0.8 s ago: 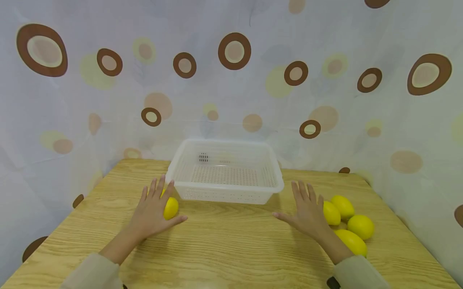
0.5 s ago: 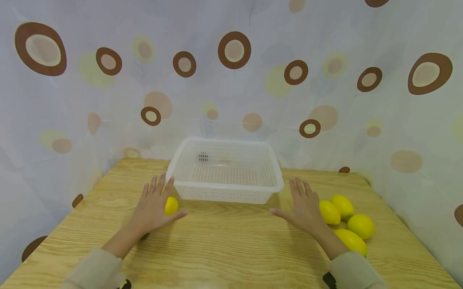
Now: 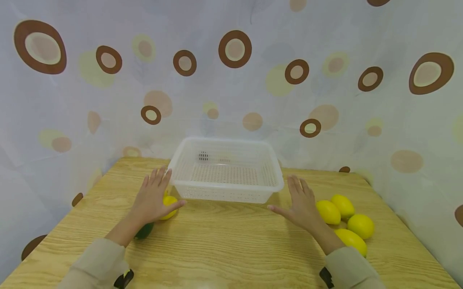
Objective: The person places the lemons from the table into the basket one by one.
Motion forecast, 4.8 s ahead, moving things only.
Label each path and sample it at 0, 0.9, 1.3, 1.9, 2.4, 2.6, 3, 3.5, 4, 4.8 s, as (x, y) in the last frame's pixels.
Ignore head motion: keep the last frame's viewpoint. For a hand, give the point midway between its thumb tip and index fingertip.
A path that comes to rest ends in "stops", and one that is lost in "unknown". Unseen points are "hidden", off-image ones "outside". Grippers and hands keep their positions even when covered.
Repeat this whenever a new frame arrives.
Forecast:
left hand: (186, 184) (188, 178) (190, 175) (192, 171) (196, 170) (197, 170) stops
right hand: (282, 189) (276, 183) (274, 180) (270, 174) (266, 173) stops

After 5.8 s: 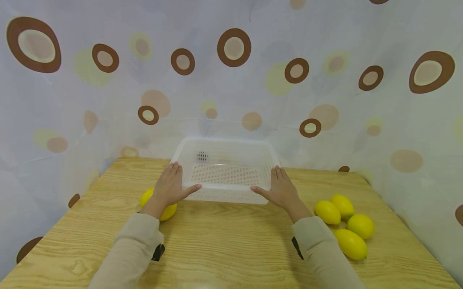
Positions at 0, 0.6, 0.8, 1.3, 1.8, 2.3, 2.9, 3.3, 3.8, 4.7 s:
white plastic basket: (226, 171) (228, 171) (228, 171) (229, 171) (231, 171) (232, 171) (234, 171) (236, 172) (237, 172) (241, 172)

